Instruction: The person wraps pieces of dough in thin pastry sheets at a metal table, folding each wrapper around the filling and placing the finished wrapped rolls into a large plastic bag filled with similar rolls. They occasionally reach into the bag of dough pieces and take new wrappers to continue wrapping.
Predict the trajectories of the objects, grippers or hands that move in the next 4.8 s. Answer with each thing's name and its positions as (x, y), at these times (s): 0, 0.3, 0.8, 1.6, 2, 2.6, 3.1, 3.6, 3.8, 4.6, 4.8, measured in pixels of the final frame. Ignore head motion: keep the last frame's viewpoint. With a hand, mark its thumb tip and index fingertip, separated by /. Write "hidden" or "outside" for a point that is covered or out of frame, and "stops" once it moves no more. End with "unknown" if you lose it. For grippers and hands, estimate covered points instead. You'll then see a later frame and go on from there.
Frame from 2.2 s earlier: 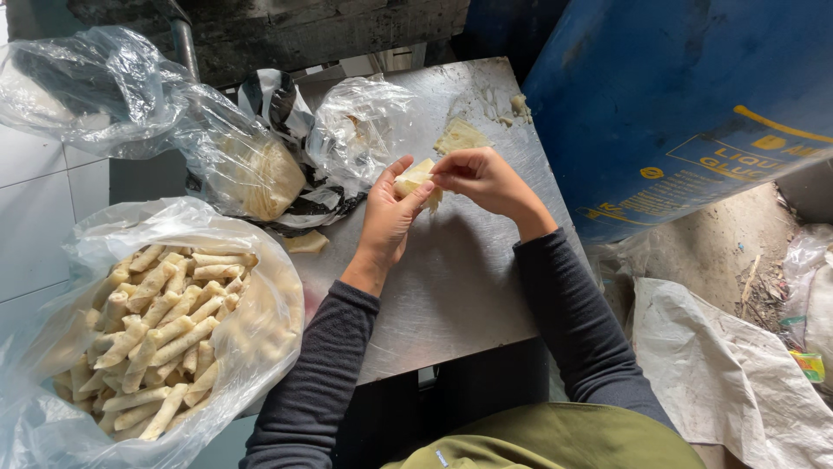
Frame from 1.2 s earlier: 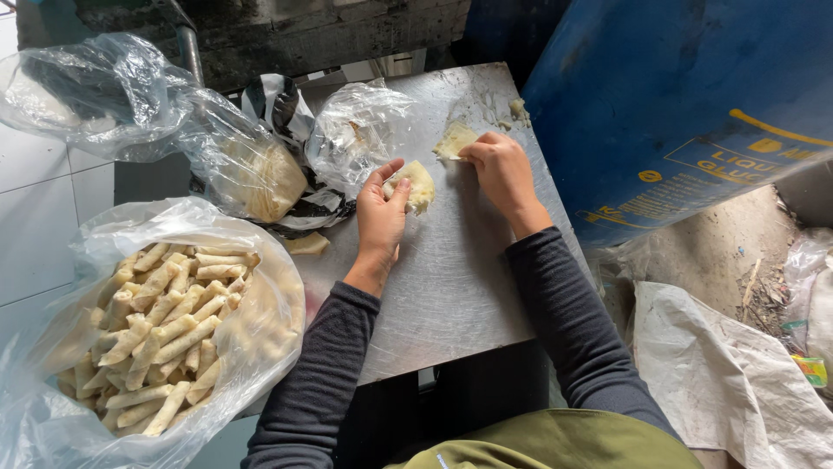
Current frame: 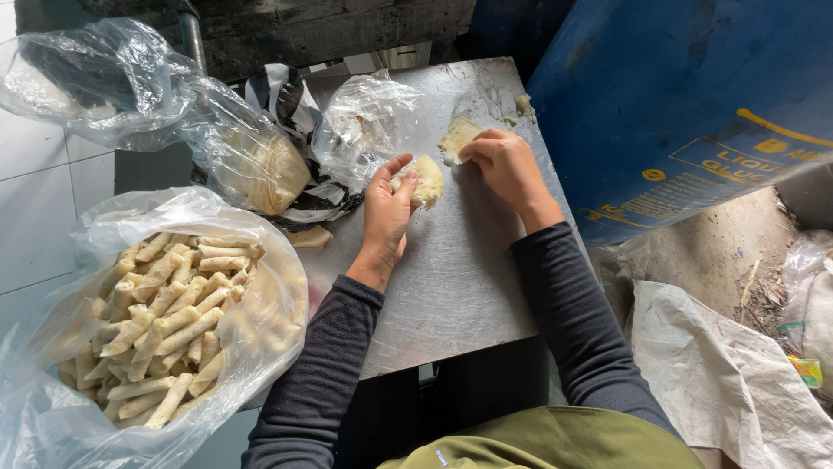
thin pastry wrapper: hidden hidden hidden hidden hidden hidden hidden (492, 113) (465, 146) stops
left hand: (414, 173)/(413, 156) (414, 177)/(414, 156) (426, 179)/(420, 156) (412, 172)/(407, 152) (414, 169)/(409, 149) (416, 171)/(410, 151) (424, 179)/(417, 156) (410, 166)/(411, 160) (407, 166)/(408, 160) (401, 163)/(411, 158) (389, 159)/(415, 153)
right hand: (473, 155)/(464, 147) (443, 199)/(442, 173) (435, 176)/(428, 175) (490, 140)/(481, 134) (472, 157)/(468, 155) (470, 163)/(464, 162) (427, 193)/(442, 174) (487, 126)/(484, 119) (480, 153)/(473, 155) (464, 175)/(464, 154) (425, 208)/(434, 181)

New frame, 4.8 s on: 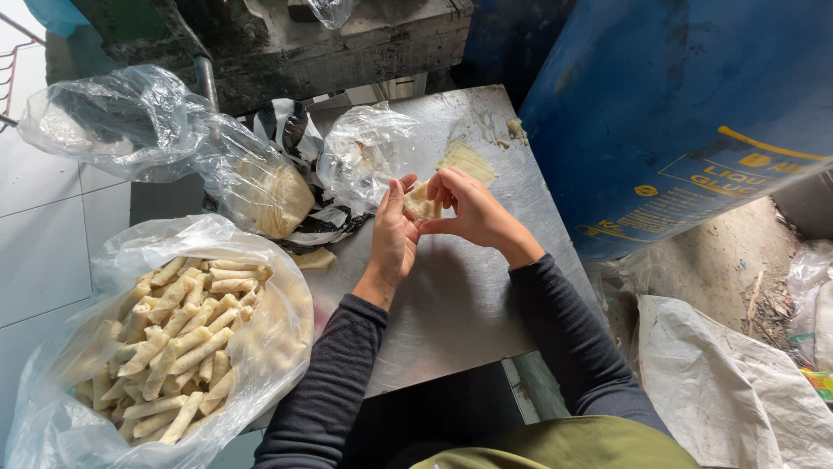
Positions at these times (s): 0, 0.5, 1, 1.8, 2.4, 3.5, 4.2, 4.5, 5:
small stack of pastry wrappers: (420, 203) (431, 190) (404, 190) (409, 188) (422, 185) (439, 198) (442, 196) (435, 176) (435, 185)
thin pastry wrapper: hidden hidden (487, 148) (461, 172) (455, 158) hidden hidden hidden hidden
left hand: (390, 183)/(415, 176) (416, 189)/(412, 164) (402, 190)/(399, 176) (406, 192)/(400, 172) (391, 183)/(418, 171) (441, 208)/(431, 195) (437, 195)/(431, 192) (426, 175)/(426, 179) (425, 175)/(438, 173)
right hand: (425, 229)/(434, 202) (436, 190)/(429, 188) (495, 140)/(489, 138) (474, 194)/(471, 188) (439, 210)/(454, 185) (483, 202)/(478, 197) (483, 197)/(481, 191) (482, 203)/(482, 198) (478, 203)/(477, 193)

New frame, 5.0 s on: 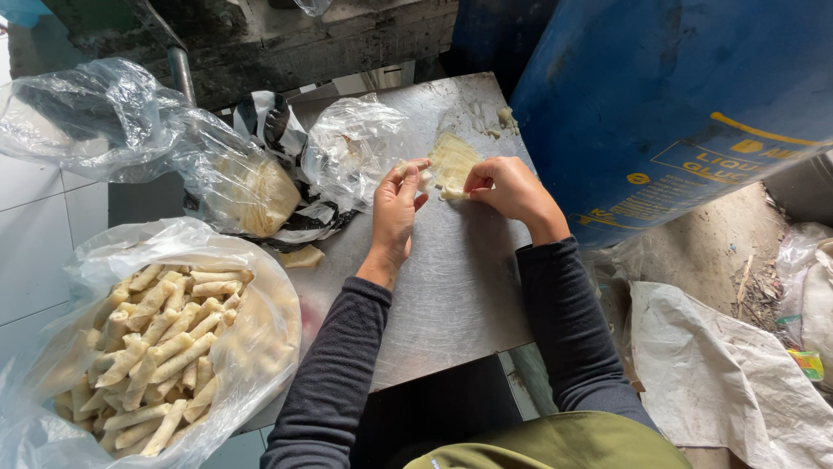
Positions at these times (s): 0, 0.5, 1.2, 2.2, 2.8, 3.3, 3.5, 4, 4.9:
left hand: (413, 168)/(427, 165) (419, 170)/(431, 164) (444, 188)/(438, 164) (430, 182)/(436, 161) (455, 183)/(454, 177) (453, 179)/(448, 179) (455, 187)/(448, 182) (414, 204)/(417, 201) (404, 185)/(403, 178)
right hand: (468, 195)/(467, 185) (444, 174)/(445, 167) (451, 171)/(454, 165) (460, 166)/(463, 160) (454, 158)/(456, 153) (468, 170)/(471, 162) (468, 178)/(473, 169) (474, 165)/(481, 158) (446, 192)/(427, 169)

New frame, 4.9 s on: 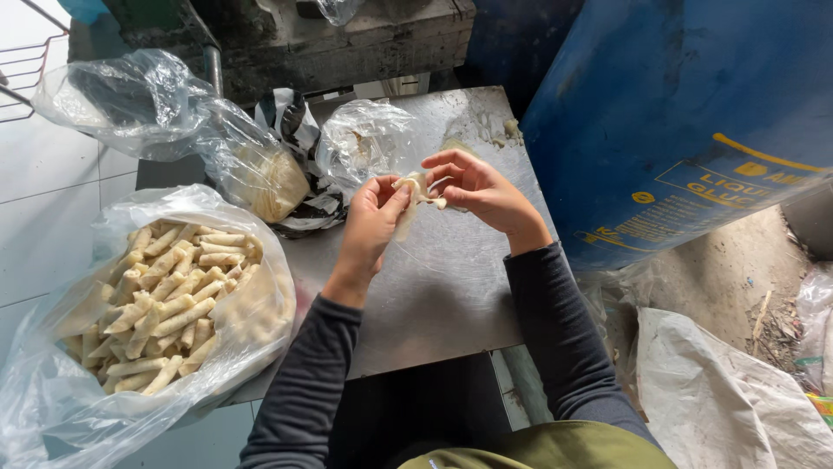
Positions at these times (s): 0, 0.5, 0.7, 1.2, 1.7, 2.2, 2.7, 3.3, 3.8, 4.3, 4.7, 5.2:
thin pastry wrapper: (411, 197) (416, 193) (427, 185) (423, 177) (410, 191) (469, 180) (465, 187) (468, 190) (476, 185) stops
left hand: (407, 184)/(407, 179) (416, 191)/(415, 173) (429, 209)/(408, 172) (417, 185)/(416, 183) (396, 176)/(396, 177) (359, 220)/(344, 189) (453, 178)/(449, 178) (453, 188)/(452, 183) (473, 194)/(444, 159) (481, 203)/(448, 169) (474, 198)/(442, 167) (465, 196)/(443, 166)
right hand: (443, 191)/(427, 169) (430, 192)/(421, 171) (446, 179)/(432, 157) (421, 190)/(422, 179) (418, 211)/(415, 206) (476, 176)/(465, 172) (474, 181)/(474, 178) (476, 193)/(484, 186) (544, 161)/(524, 124) (531, 142)/(507, 119) (531, 156)/(507, 135) (508, 193)/(468, 178)

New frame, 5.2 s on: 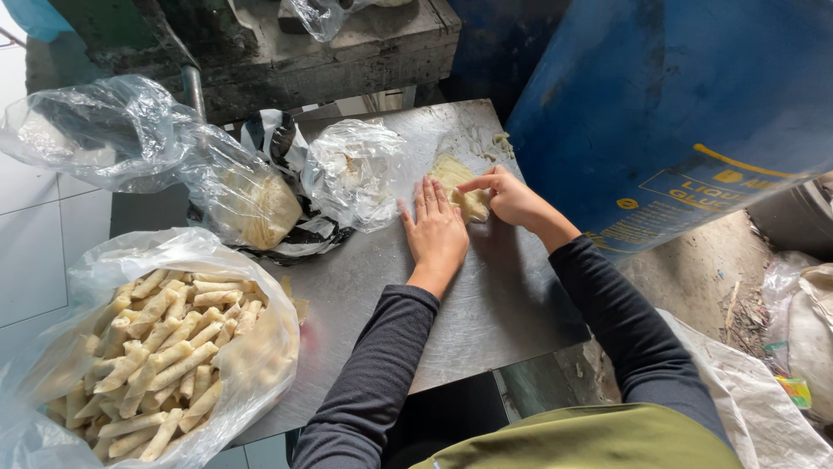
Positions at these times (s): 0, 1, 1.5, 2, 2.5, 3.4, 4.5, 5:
left hand: (457, 210)/(433, 180) (459, 213)/(431, 182) (458, 214)/(433, 182) (459, 213)/(434, 181) (460, 213)/(435, 182) (461, 214)/(435, 181) (450, 213)/(447, 210) (453, 225)/(439, 220)
right hand: (499, 206)/(459, 192) (495, 169)/(448, 190) (500, 136)/(452, 133) (526, 150)/(494, 137) (516, 177)/(467, 158) (484, 148)/(437, 153) (499, 220)/(470, 201) (486, 216)/(497, 211)

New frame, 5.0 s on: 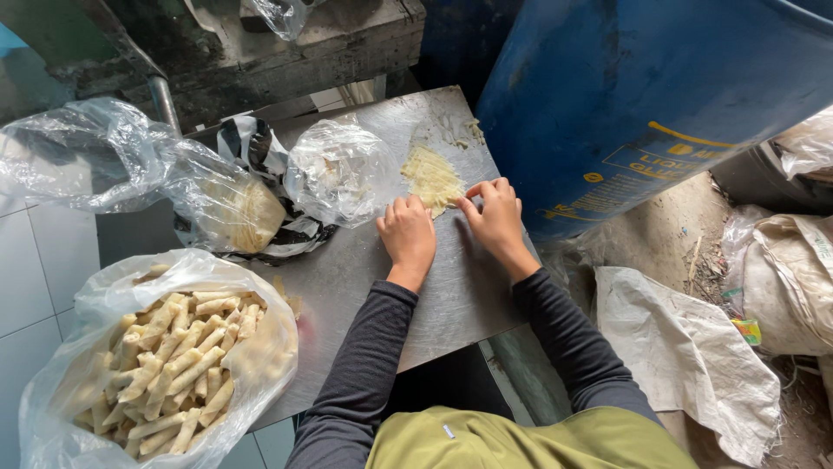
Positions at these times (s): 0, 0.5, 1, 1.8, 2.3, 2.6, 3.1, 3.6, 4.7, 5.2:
thin pastry wrapper: (437, 190) (434, 193) (428, 185) (398, 255) (393, 263) hidden hidden hidden (390, 257) (389, 257)
left hand: (430, 211)/(417, 207) (413, 205)/(420, 196) (416, 196)/(414, 181) (390, 251)/(383, 242) (386, 249)/(364, 241) (391, 262)/(375, 253) (385, 253)/(378, 246) stops
right hand: (461, 201)/(471, 195) (449, 186)/(457, 183) (454, 167)/(458, 158) (422, 256)/(424, 248) (363, 178)/(357, 174) (354, 164)/(351, 164) (359, 167)/(355, 163) (361, 163)/(358, 159) (358, 146)/(349, 139) (353, 159)/(349, 156)

